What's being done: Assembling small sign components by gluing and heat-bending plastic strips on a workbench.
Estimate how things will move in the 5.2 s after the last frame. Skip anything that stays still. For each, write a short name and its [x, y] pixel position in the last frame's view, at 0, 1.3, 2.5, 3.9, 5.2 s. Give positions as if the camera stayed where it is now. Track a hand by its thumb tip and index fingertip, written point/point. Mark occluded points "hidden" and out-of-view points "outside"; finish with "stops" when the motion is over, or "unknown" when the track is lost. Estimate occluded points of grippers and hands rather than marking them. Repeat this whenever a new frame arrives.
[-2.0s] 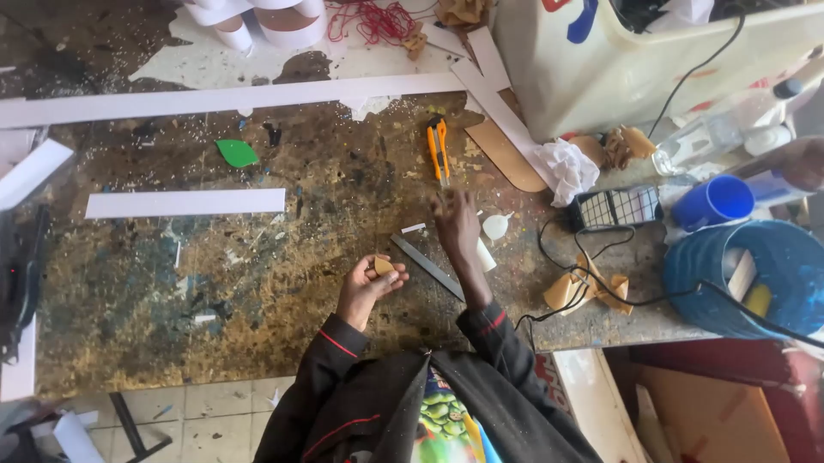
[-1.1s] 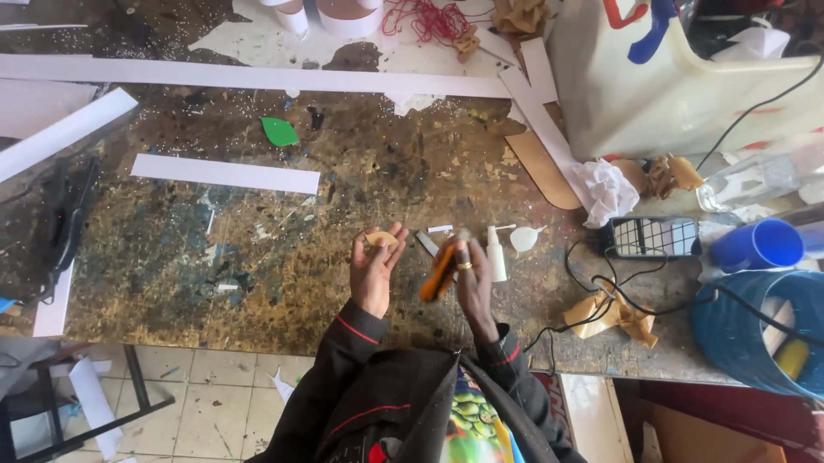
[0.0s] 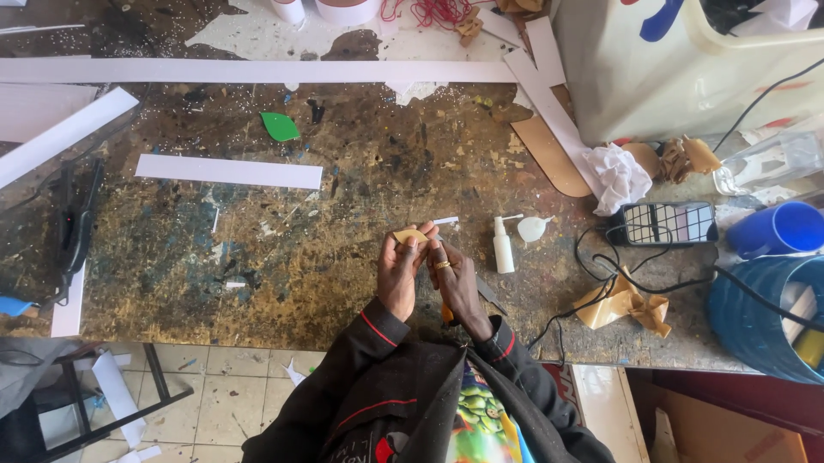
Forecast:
orange utility knife: [447, 306] [449, 304] [480, 305] [517, 309] [501, 269]
small light-blue leaf-shaped piece: [409, 237] [416, 236] [398, 247] [432, 259] [428, 256]
small brown backing paper: [409, 235] [417, 236] [464, 252] hidden hidden
left hand: [412, 239]/[414, 225] [423, 238]/[427, 226] [393, 237]/[406, 243] [427, 260]/[427, 251] [546, 158]/[551, 152]
right hand: [434, 242]/[428, 271] [431, 240]/[429, 267] [479, 257]/[470, 287] [457, 268]/[468, 245] [503, 296]/[484, 279]

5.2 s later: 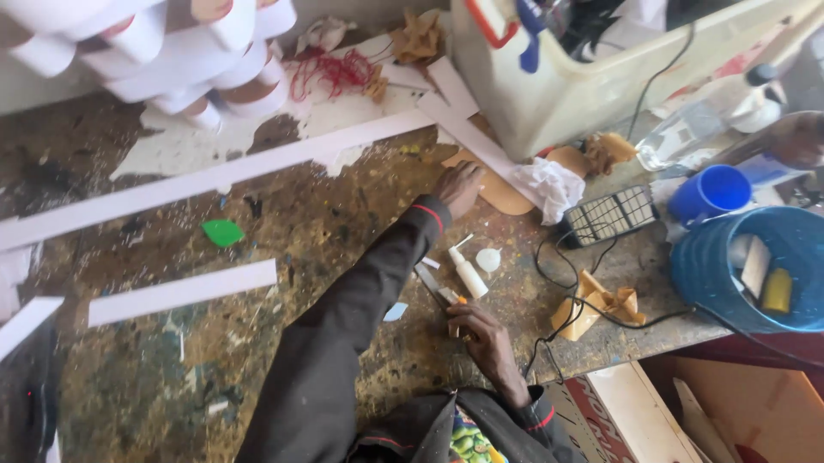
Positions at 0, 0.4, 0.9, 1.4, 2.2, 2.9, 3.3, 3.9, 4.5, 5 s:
orange utility knife: [463, 310] [476, 318] [477, 335] stops
white plastic strip: [475, 143] [480, 162] [389, 197] [367, 253] [409, 299] [368, 363] [352, 353] [341, 361] [368, 378] [370, 334]
white cloth: [550, 186] [550, 186] [550, 186] [533, 183] [445, 260] [416, 242] [376, 292] [422, 274] [432, 232] [406, 323]
left hand: [479, 184]/[482, 177] [487, 153]/[492, 145] [405, 197]/[400, 214] [344, 237]/[384, 225] [436, 319]/[425, 309] [382, 352]/[377, 374] [352, 303]/[370, 316] [348, 321]/[360, 316] [373, 379]/[385, 371] [369, 320]/[382, 337]
right hand: [473, 337]/[448, 327] [483, 339]/[460, 320] [526, 256]/[522, 249] [540, 192]/[538, 189] [421, 266]/[433, 237] [419, 235]/[417, 232] [387, 259]/[344, 268] [426, 277]/[417, 277] [409, 242]/[409, 214] [405, 272]/[380, 262]

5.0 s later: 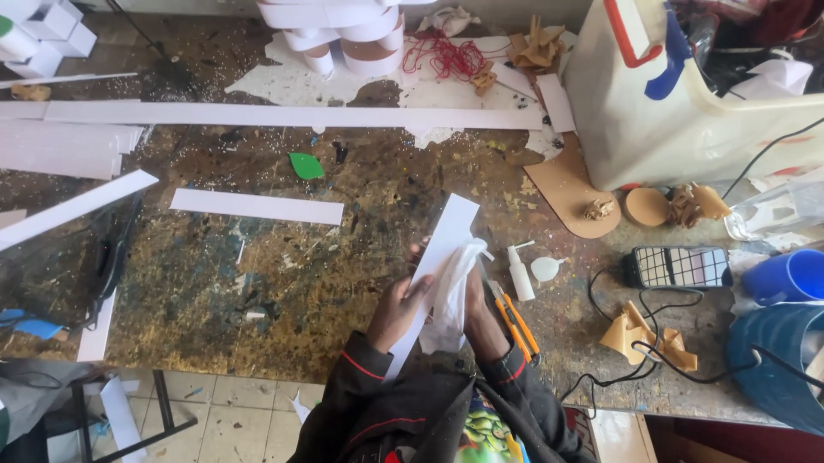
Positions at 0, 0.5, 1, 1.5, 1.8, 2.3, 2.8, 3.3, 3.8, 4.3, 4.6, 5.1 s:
white plastic strip: [429, 283] [426, 278] [421, 291] [414, 291] [436, 308] [406, 290] [419, 309] [442, 288] [434, 305] [382, 229] [409, 245] [298, 243]
white cloth: [452, 293] [456, 281] [447, 257] [461, 267] [475, 260] [439, 280] [497, 260] [483, 260] [473, 276] [477, 300] [471, 267] [440, 320]
left hand: [431, 271]/[433, 293] [424, 275]/[423, 287] [428, 276]/[433, 284] [438, 296]/[422, 301] [451, 327]/[442, 323] [443, 309]/[429, 259] [426, 335]/[425, 317] [461, 296]/[441, 302] [465, 258]/[457, 232] [329, 140]/[353, 139] [370, 168]/[402, 164] [227, 183]/[258, 176]
right hand: [467, 245]/[444, 231] [470, 246]/[447, 238] [418, 260]/[410, 249] [464, 232]/[438, 220] [499, 219]/[466, 220] [415, 303]/[424, 274] [520, 244]/[513, 232] [464, 244]/[433, 248] [415, 274]/[419, 276] [452, 311]/[454, 325] [477, 275]/[471, 276] [440, 349]/[455, 350]

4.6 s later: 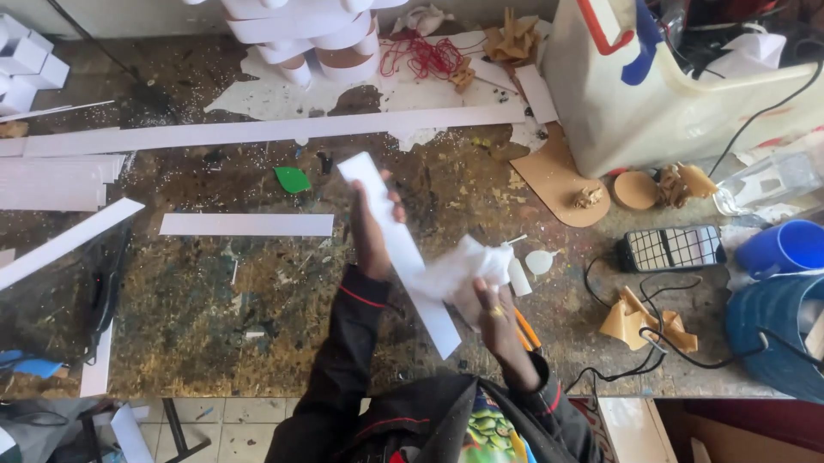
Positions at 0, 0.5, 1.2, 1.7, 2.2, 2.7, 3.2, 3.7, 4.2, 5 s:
orange utility knife: [524, 328] [524, 328] [524, 328] [524, 328] [524, 328] [551, 286] stops
white plastic strip: [400, 255] [288, 263] [439, 298] [397, 285] [338, 273] [392, 299] [402, 303] [394, 288] [444, 324] [464, 249]
white cloth: [465, 271] [439, 326] [448, 277] [436, 294] [441, 349] [476, 310] [463, 340] [510, 296] [540, 214] [463, 351]
metal ruler: [480, 277] [480, 277] [480, 277] [480, 277] [480, 277] [526, 236] [525, 249] stops
small white glue bottle: [518, 274] [518, 274] [518, 274] [518, 274] [518, 274] [555, 250] stops
small white plastic funnel: [538, 261] [538, 261] [538, 261] [538, 261] [538, 261] [574, 242] stops
tiny white plastic offcut: [479, 251] [479, 251] [479, 251] [479, 251] [479, 251] [530, 221] stops
left hand: [354, 182]/[387, 174] [211, 211]/[243, 199] [445, 215]/[496, 241] [386, 212]/[418, 221] [361, 204]/[355, 212] [414, 236]/[422, 249] [411, 244]/[433, 255] [381, 214]/[425, 224] [483, 279]/[474, 292] [480, 248]/[478, 206]
right hand: [471, 279]/[465, 280] [440, 355]/[456, 354] [443, 302]/[443, 260] [449, 230]/[442, 217] [440, 334]/[441, 328] [518, 278]/[504, 245] [491, 362]/[493, 361] [511, 308]/[518, 274] [547, 218]/[572, 195] [459, 275]/[441, 290]

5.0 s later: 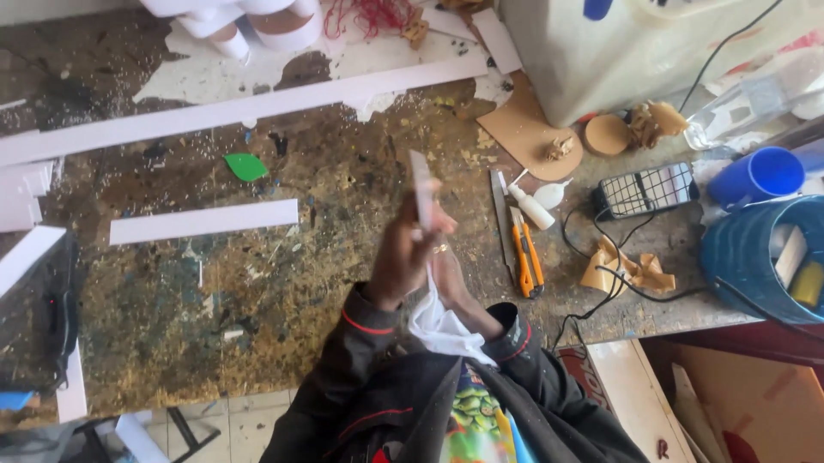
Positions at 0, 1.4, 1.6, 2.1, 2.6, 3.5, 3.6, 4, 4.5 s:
small light-blue leaf-shaped piece: hidden [396, 250] [315, 246] [331, 249] [347, 253] [407, 270] [402, 264] [407, 246] [408, 251]
white plastic strip: [425, 231] [280, 280] stops
white cloth: [444, 328] [416, 323] [450, 138] [387, 285] [388, 208] [439, 226] [479, 205] [458, 222] [479, 209]
left hand: [442, 228]/[437, 181] [401, 250]/[390, 250] [316, 249]/[312, 247] [309, 261]/[312, 252] [359, 264]/[350, 227] [406, 276]/[418, 252] [400, 269]/[412, 254] [397, 254]/[407, 246] [395, 259]/[404, 250]
right hand: [431, 252]/[416, 268] [442, 328]/[423, 315] [442, 202]/[441, 193] [418, 247]/[421, 239] [373, 246]/[372, 209] [450, 230]/[442, 220] [484, 220]/[477, 200] [468, 251]/[459, 231] [469, 235]/[469, 204]

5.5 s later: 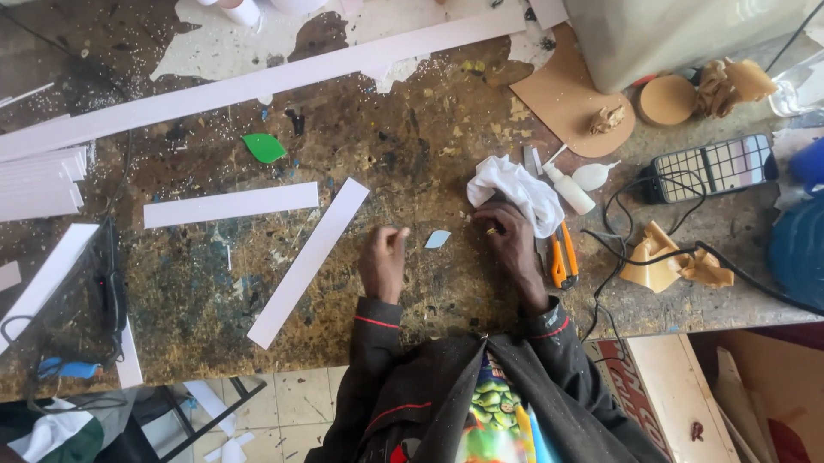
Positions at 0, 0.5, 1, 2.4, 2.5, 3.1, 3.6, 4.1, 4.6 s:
white plastic strip: [308, 262] [307, 274] [380, 316] [353, 292] [352, 291] [350, 299] [360, 307] [361, 305] [363, 296]
left hand: [405, 230]/[398, 234] [340, 228]/[329, 215] [435, 291]/[436, 290] [410, 235]/[419, 222] [411, 236]/[419, 223] [417, 238]/[418, 235] stops
right hand: [485, 222]/[473, 217] [487, 223]/[475, 216] [509, 211]/[502, 222] [433, 245]/[442, 227] [433, 245]/[441, 228] [441, 236]/[444, 230] [433, 246]/[441, 229] [435, 243]/[442, 230] [436, 237]/[441, 224]

